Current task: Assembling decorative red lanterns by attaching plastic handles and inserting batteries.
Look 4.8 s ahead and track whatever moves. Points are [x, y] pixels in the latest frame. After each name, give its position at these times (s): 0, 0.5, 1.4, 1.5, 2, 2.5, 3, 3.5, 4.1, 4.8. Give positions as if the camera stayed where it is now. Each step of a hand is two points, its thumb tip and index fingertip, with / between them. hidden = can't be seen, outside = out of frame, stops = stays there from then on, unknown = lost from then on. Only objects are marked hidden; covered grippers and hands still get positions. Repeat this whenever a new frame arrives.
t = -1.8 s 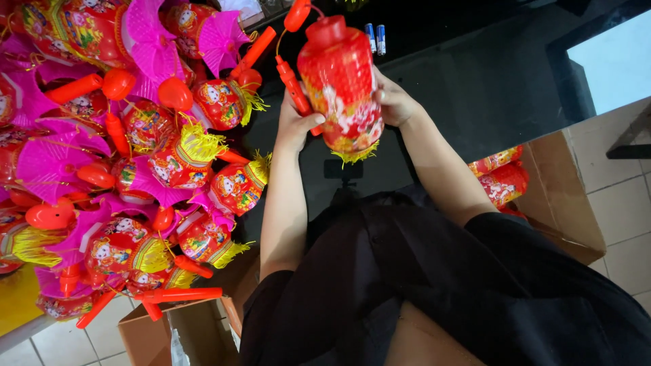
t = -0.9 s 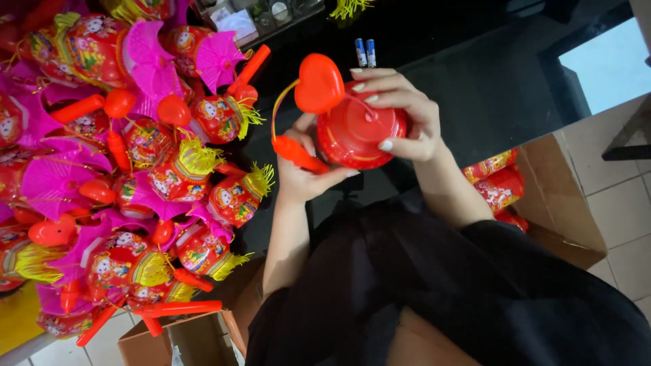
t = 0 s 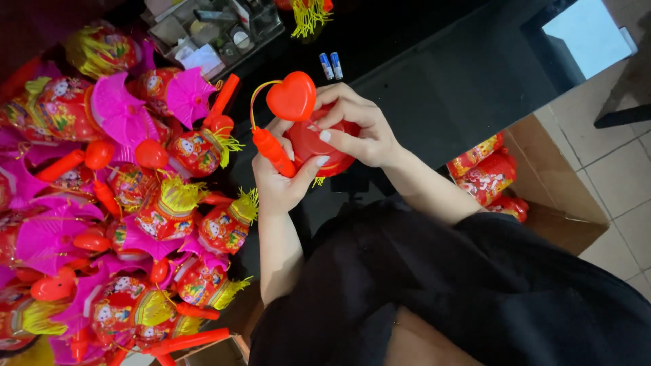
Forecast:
right hand: [322, 136]/[316, 129] [321, 138]/[311, 126] [318, 134]/[310, 121] [324, 137]/[310, 124] [319, 130]/[315, 125] [319, 128]/[314, 121] [309, 135]/[307, 115] [309, 135]/[314, 127] [308, 121]/[326, 126] [313, 129]/[326, 138]

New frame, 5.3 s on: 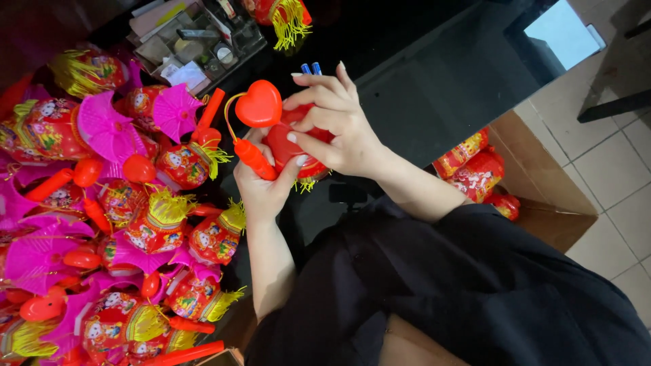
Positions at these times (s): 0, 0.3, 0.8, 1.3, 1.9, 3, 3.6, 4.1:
red cylindrical lantern with yellow tassel: [299, 142] [298, 149] [299, 146] [300, 145] [298, 149] [271, 130] [255, 131] [253, 127]
red plastic handle tube: [254, 160] [253, 163] [253, 159] [253, 161] [252, 163] [230, 151] hidden hidden
left hand: [300, 155]/[273, 168] [300, 162]/[269, 167] [304, 160]/[270, 165] [301, 160]/[271, 161] [303, 163]/[269, 166] [283, 160]/[246, 137] [242, 150]/[246, 123] [224, 147]/[247, 120]
right hand: [292, 133]/[300, 138] [286, 143]/[294, 141] [288, 145]/[290, 130] [290, 144]/[291, 131] [296, 141]/[291, 132] [321, 190]/[304, 112] [302, 185]/[290, 187] [308, 179]/[303, 192]

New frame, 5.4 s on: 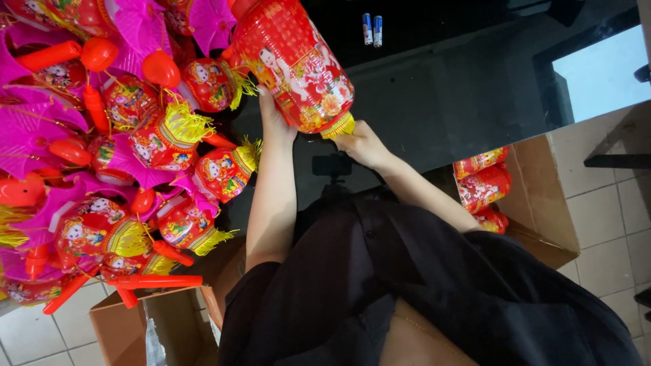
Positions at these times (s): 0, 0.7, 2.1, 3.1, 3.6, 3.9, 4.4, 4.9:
red cylindrical lantern with yellow tassel: [293, 63] [310, 89] [343, 77] [338, 80] [346, 84] [342, 83] [337, 76] [322, 76]
red plastic handle tube: hidden hidden hidden [295, 70] [300, 75] [297, 70] [313, 123] [301, 116]
left hand: [261, 82]/[278, 60] [285, 92]/[300, 77] [351, 137]/[303, 69] [336, 126]/[318, 70] [343, 131]/[323, 80] [340, 128]/[321, 75] [313, 103]/[321, 75] [305, 100]/[301, 69]
right hand: [331, 140]/[339, 147] [379, 120]/[359, 80] [361, 119]/[372, 49] [377, 38]/[358, 21] [358, 61]/[353, 46] [355, 47]/[352, 40] [380, 72]/[344, 70] [378, 74]/[341, 53]

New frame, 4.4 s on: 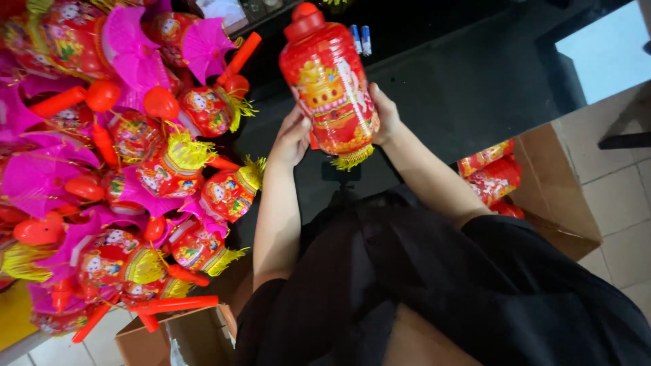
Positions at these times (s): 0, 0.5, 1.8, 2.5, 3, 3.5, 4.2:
red cylindrical lantern with yellow tassel: [330, 89] [314, 91] [329, 98] [328, 97] [329, 93] [323, 89] [324, 82]
red plastic handle tube: [311, 137] [298, 133] [301, 138] [296, 111] [295, 134] [292, 108] [286, 101]
left hand: [308, 118]/[315, 90] [300, 117]/[294, 87] [302, 123]/[300, 86] [314, 120]/[302, 83] [301, 114]/[299, 85] [308, 120]/[299, 85] [300, 112]/[288, 76]
right hand: [372, 81]/[336, 83] [368, 85]/[331, 68] [365, 75]/[324, 85] [368, 76]/[346, 56] [367, 77]/[333, 77] [365, 86]/[344, 52] [359, 86]/[346, 57]

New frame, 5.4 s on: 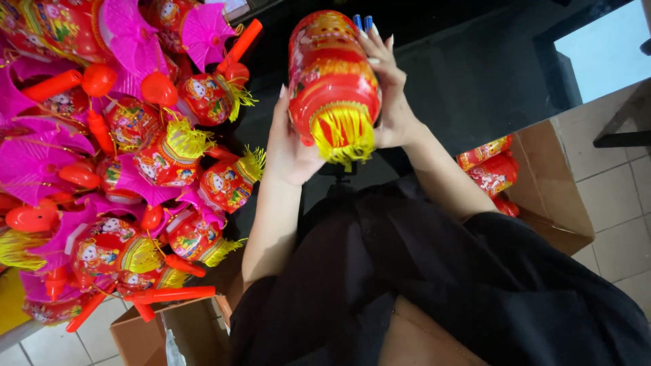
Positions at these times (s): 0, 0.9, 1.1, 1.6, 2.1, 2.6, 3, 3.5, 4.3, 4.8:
red cylindrical lantern with yellow tassel: [333, 81] [307, 91] [291, 86] [259, 92] stops
red plastic handle tube: [304, 138] [264, 100] [250, 100] [332, 84] [351, 85] [353, 104] [359, 108] [359, 101] stops
left hand: [290, 87]/[329, 83] [310, 113]/[265, 85] [293, 106]/[254, 75] [352, 92]/[346, 66] [326, 89]/[320, 81] [329, 91]/[326, 75] [330, 90]/[325, 83] stops
right hand: [350, 133]/[368, 68] [336, 126]/[341, 79] [324, 125]/[324, 85] [349, 113]/[355, 71] [359, 110]/[355, 88] [359, 117]/[365, 111] [366, 122]/[375, 114] [368, 113]/[374, 102] [379, 106]/[383, 122] [380, 104]/[382, 120]

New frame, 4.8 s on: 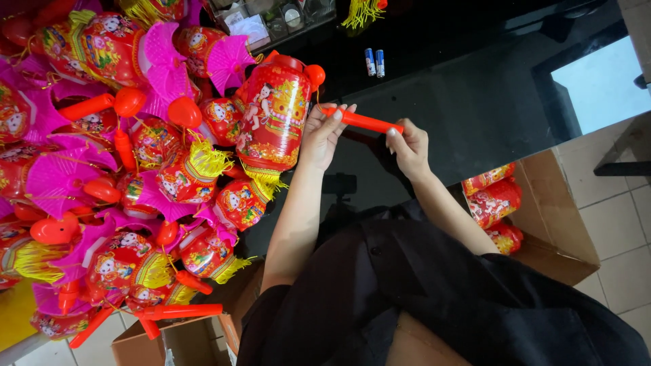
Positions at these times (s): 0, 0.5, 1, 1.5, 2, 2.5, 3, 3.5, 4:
red plastic handle tube: [370, 123] [369, 123] [370, 121] [370, 124] [375, 113] [350, 135] [342, 134] [341, 129] [338, 129]
blue and white battery: [370, 61] [370, 61] [370, 61] [370, 61] [370, 61] [370, 61] [370, 61] [386, 45] [378, 69]
blue and white battery: [380, 63] [380, 63] [380, 63] [380, 63] [380, 63] [380, 63] [378, 62] [393, 61] [412, 61]
left hand: [339, 112]/[335, 106] [338, 112]/[334, 105] [339, 111]/[335, 104] [340, 112]/[336, 106] [339, 112]/[341, 103] [356, 116]/[350, 106] [341, 109]/[348, 121] [340, 110]/[348, 98] [334, 108]/[343, 103]
right hand: [388, 128]/[389, 143] [389, 127]/[387, 138] [387, 128]/[384, 120] [381, 132]/[380, 122] [379, 128]/[391, 121] [357, 128]/[355, 121] [358, 74]/[376, 56] [387, 55]/[389, 53] [382, 74]/[368, 59]

